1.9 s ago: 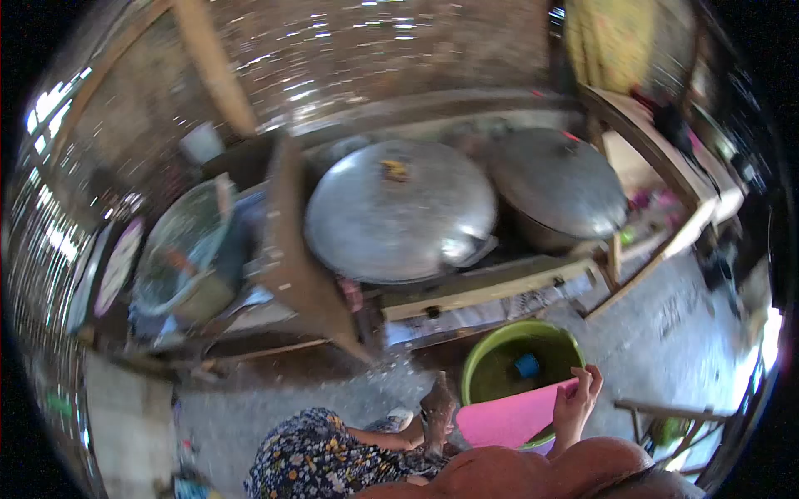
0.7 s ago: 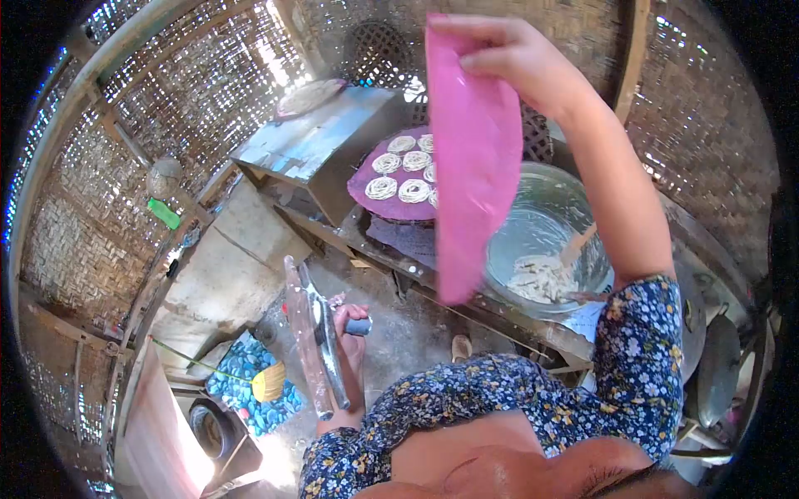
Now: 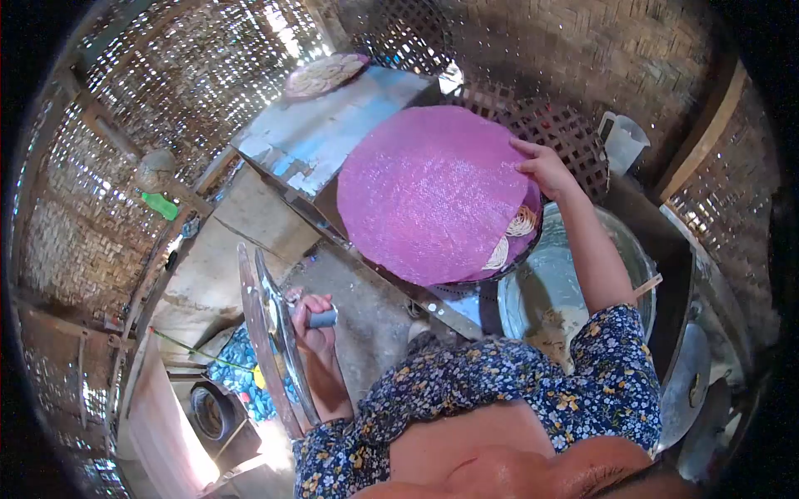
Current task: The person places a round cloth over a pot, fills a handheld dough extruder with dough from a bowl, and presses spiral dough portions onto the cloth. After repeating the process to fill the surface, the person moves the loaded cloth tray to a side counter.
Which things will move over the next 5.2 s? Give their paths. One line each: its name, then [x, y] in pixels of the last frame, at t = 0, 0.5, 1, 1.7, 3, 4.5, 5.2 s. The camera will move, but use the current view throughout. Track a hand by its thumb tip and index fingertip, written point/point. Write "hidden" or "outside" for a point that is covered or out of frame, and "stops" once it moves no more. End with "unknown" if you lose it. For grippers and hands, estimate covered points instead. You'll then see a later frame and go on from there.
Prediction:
round pink mesh cloth: [434, 193] [456, 193] [481, 200] [484, 195] [508, 210] stops
dough extruder barrel with metal handles: [287, 328] [304, 225] [335, 212] [368, 210] [392, 163] [516, 223] [529, 204]
wooden extruder plunger with handles: [261, 339] [279, 228] [310, 210] [348, 200] [372, 155] [535, 211] [551, 202]
left hand: [297, 309]/[316, 311] [318, 215]/[328, 198] [351, 205]/[365, 189] [394, 210]/[400, 209] [413, 162]/[416, 151] [455, 119]/[491, 114] [455, 93]/[493, 84]
right hand: [518, 167]/[509, 142] [530, 171]/[523, 141] [555, 176]/[556, 153] [560, 242]/[557, 245] [591, 219]/[596, 224] [573, 240]/[561, 278] [600, 256]/[587, 270]

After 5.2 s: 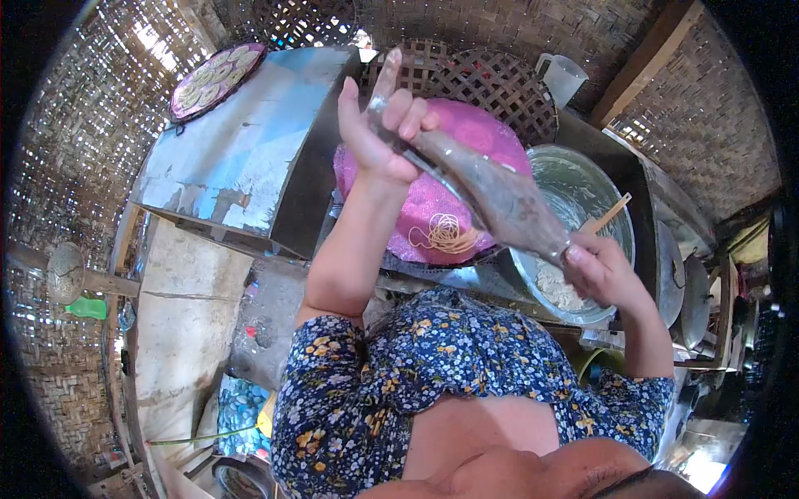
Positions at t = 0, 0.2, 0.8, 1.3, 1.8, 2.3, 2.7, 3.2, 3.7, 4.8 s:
dough extruder barrel with metal handles: [472, 207] [459, 196] [480, 216] [483, 195] [476, 167] [293, 276] [283, 292] [290, 291] [291, 291] [371, 233]
wooden extruder plunger with handles: [499, 200] [485, 182] [511, 211] [513, 193] [507, 156] [256, 270] [239, 289] [249, 289] [245, 286] [356, 227]
loose spiral of dough strands: [443, 233] [443, 233] [443, 233] [443, 233] [443, 233] [437, 235] [433, 239] [419, 239] [507, 216] hidden
left hand: [344, 81]/[395, 56] [317, 60]/[367, 30] [401, 94]/[462, 100] [471, 191]/[473, 195] [450, 210]/[439, 149] [271, 225]/[247, 205] [268, 241]/[251, 230] [279, 246]/[258, 230] [281, 245]/[267, 236] [383, 191]/[360, 167]
right hand: [566, 247]/[549, 253] [548, 235]/[534, 235] [566, 264]/[552, 270] [566, 253]/[553, 253] [555, 230]/[536, 229] [458, 233]/[461, 217] [454, 239]/[458, 230] [424, 236]/[419, 222] [520, 218]/[515, 186] [589, 251]/[591, 236]

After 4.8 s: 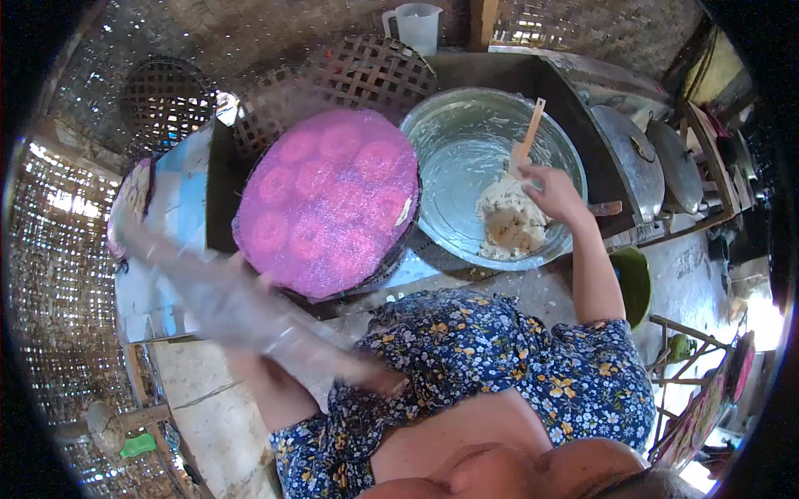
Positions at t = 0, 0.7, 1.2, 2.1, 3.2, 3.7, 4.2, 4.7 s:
dough extruder barrel with metal handles: [260, 309] [460, 193] [454, 165] [281, 144] [219, 219] [237, 180] [449, 135] [451, 113]
wooden extruder plunger with handles: [243, 312] [532, 163] [625, 220] [449, 154] [375, 243] [377, 200] [484, 179] [464, 183]
flat dark wooden dough stick: [597, 210] hidden hidden [570, 220] [536, 228] [563, 224] [561, 159] [585, 141]
left hand: [247, 270]/[222, 258] [429, 217]/[429, 199] [462, 187]/[448, 167] [309, 127]/[328, 98] [239, 230]/[253, 186] [264, 176]/[283, 146] [466, 143]/[456, 108] [474, 128]/[460, 99]
right hand: [524, 188]/[520, 170] [507, 193]/[520, 115] [648, 161]/[661, 119] [559, 220]/[566, 214] [527, 229]/[531, 225] [560, 231]/[569, 223] [624, 189]/[611, 181] [554, 156]/[551, 126]

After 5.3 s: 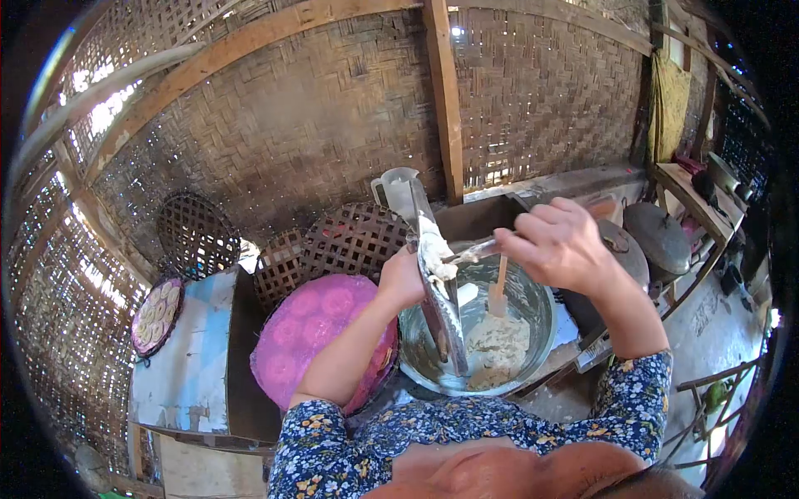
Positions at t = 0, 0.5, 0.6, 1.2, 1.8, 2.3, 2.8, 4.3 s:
dough extruder barrel with metal handles: [433, 263] [410, 262] [410, 264] [439, 267] [415, 265] [449, 271] [419, 258] [341, 235]
wooden extruder plunger with handles: [447, 307] [440, 312] [443, 315] [446, 306] [447, 303] [478, 294] [449, 308] [425, 281]
flat dark wooden dough stick: [512, 240] [506, 229] [501, 233] [519, 249] [503, 228] [485, 243] [489, 266] [483, 304]
left hand: [445, 267]/[435, 253] [420, 258]/[420, 252] [418, 252]/[423, 247] [444, 268]/[437, 252] [425, 263]/[421, 252] [451, 268]/[442, 250] [427, 260]/[429, 247] [366, 243]/[374, 223]
right hand: [518, 250]/[513, 239] [528, 243]/[533, 223] [517, 248]/[525, 231] [523, 252]/[530, 245] [527, 261]/[530, 241] [505, 262]/[509, 248] [503, 284]/[504, 274] [508, 316]/[511, 307]

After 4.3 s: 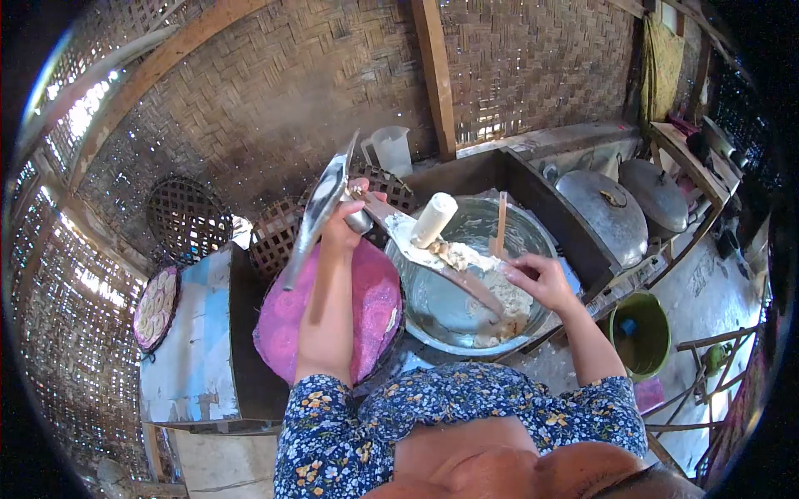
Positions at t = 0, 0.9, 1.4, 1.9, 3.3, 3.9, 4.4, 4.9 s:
dough extruder barrel with metal handles: [330, 200] [312, 227] [231, 293] [305, 367] [311, 359] [334, 353] [321, 353] [320, 360]
wooden extruder plunger with handles: [422, 242] [383, 188] [343, 265] [425, 286] [316, 305] [344, 317] [329, 328] [331, 336]
flat dark wooden dough stick: [484, 263] [532, 257] [559, 298] stops
left hand: [357, 206]/[364, 184] [321, 200]/[319, 193] [252, 286]/[240, 262] [324, 368]/[324, 323] [220, 347]/[194, 263] [233, 324]/[247, 315] [215, 331]/[225, 331] [207, 339]/[220, 341]
right hand: [511, 275]/[513, 266] [542, 265]/[551, 263] [497, 278]/[489, 272] [463, 296]/[399, 283] [438, 307]/[383, 333] [432, 324]/[429, 327] [448, 338]/[425, 317] [456, 350]/[423, 324]

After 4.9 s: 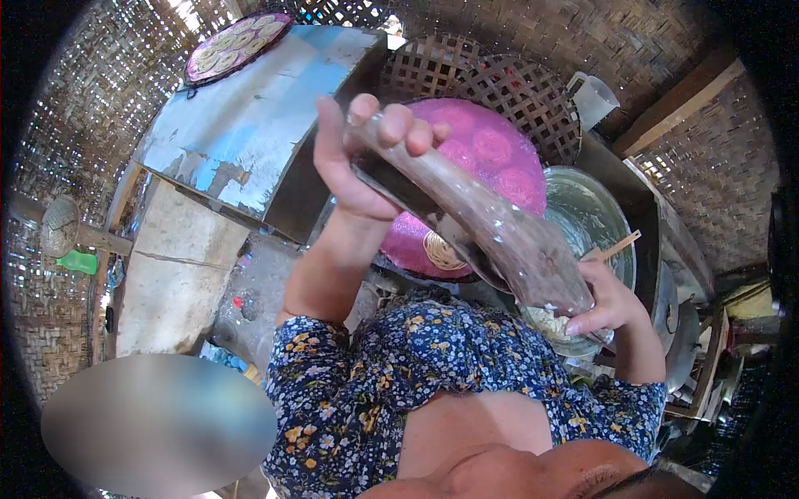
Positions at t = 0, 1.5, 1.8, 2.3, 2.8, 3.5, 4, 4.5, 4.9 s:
dough extruder barrel with metal handles: [464, 243] [432, 204] [410, 197] [399, 180] [400, 179] [452, 213] [467, 179] [465, 174] [398, 161]
wooden extruder plunger with handles: [506, 231] [485, 170] [442, 163] [438, 161] [443, 172] [488, 200] [503, 177] [499, 151] [415, 131]
left hand: [320, 100]/[357, 118] [258, 48]/outside [269, 93]/[332, 60] [232, 87]/[292, 33] [208, 87]/[273, 19] [431, 142]/[449, 141] [445, 195]/[443, 196] [328, 73]/[366, 61] [246, 74]/[290, 33]
right hand: [569, 336]/[546, 277] [549, 273]/[501, 238] [507, 212]/[494, 238] [515, 236]/[499, 213] [519, 257]/[507, 198] [543, 279]/[529, 238] [549, 254]/[537, 222] [554, 231]/[524, 221] [469, 159]/[471, 192]

